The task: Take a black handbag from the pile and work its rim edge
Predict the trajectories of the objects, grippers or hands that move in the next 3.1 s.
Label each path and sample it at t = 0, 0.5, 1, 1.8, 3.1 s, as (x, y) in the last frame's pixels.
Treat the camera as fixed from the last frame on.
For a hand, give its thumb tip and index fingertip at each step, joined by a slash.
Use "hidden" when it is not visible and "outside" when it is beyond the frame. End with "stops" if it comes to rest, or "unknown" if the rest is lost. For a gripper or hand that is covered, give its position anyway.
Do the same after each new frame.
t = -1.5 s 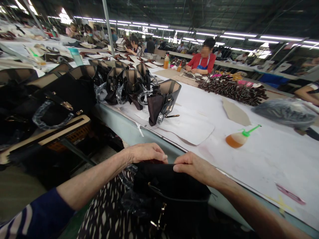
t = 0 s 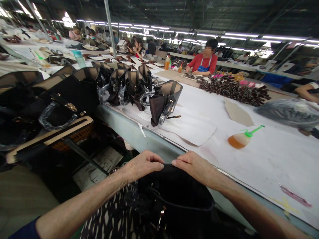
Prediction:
left hand: (164, 168)/(166, 170) (165, 168)/(168, 174) (167, 167)/(170, 173) (155, 165)/(157, 168) (149, 161)/(153, 169)
right hand: (173, 163)/(186, 172) (177, 170)/(178, 178) (172, 170)/(181, 175) (168, 169)/(180, 173) (160, 169)/(171, 177)

